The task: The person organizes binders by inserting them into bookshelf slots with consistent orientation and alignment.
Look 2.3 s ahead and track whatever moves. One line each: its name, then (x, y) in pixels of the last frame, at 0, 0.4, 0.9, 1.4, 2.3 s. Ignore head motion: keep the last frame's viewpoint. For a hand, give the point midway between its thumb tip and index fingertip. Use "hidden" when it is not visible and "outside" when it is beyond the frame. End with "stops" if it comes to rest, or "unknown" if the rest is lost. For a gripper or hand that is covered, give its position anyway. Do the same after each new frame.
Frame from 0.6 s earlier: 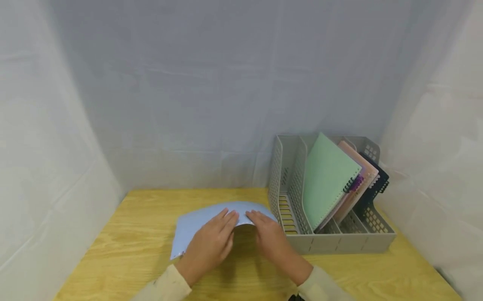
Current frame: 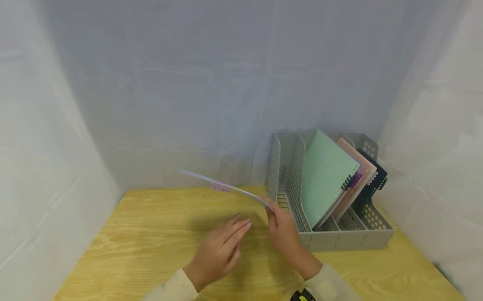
light blue binder notebook: (228, 188) (246, 183) (272, 169) (290, 164) (323, 153)
left hand: (238, 229) (241, 231) (256, 230) (264, 223) (275, 222)
right hand: (256, 201) (267, 197) (274, 196) (284, 196) (305, 193)

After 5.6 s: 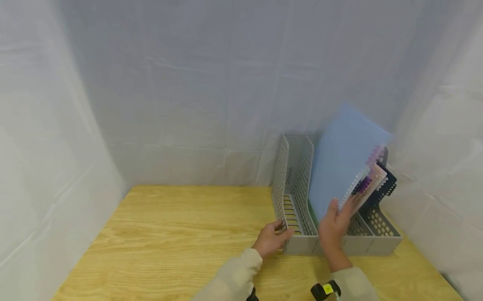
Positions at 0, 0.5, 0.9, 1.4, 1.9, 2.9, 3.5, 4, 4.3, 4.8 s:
light blue binder notebook: hidden (336, 161) (331, 160) (328, 162) (328, 164) (328, 172) (334, 175) stops

